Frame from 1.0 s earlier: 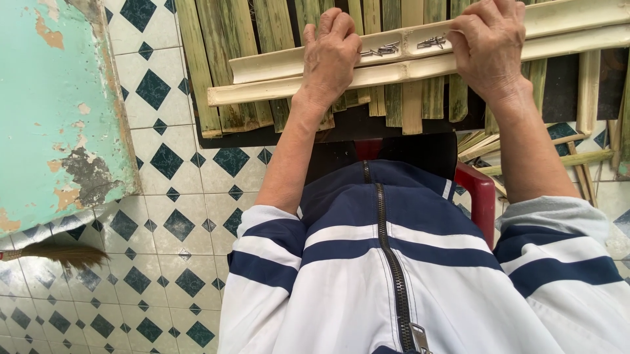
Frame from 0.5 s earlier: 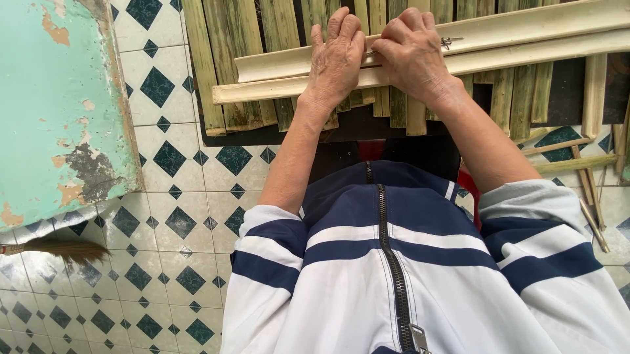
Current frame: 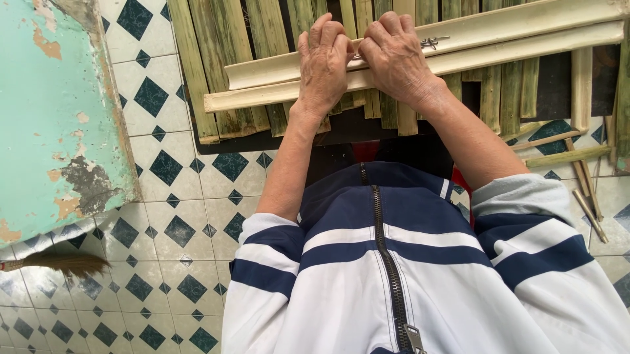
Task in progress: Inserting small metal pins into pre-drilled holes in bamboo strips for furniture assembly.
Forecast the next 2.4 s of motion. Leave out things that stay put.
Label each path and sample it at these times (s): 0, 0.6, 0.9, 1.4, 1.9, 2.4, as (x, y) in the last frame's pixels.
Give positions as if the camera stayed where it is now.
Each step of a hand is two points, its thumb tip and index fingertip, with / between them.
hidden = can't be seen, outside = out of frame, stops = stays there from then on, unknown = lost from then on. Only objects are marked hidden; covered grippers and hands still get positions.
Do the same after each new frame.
small metal nail: hidden hidden (394, 57) (363, 55) (368, 54) (374, 54)
left hand: (344, 48)/(347, 55) (359, 49)/(363, 54) (395, 59)/(395, 54) (364, 54)/(363, 50) (364, 54)/(363, 54) (365, 48)/(362, 54)
right hand: (367, 42)/(369, 49) (438, 25)/(444, 31) (396, 59)/(399, 49) (432, 28)/(439, 35) (431, 38)/(436, 39) (440, 32)/(445, 39)

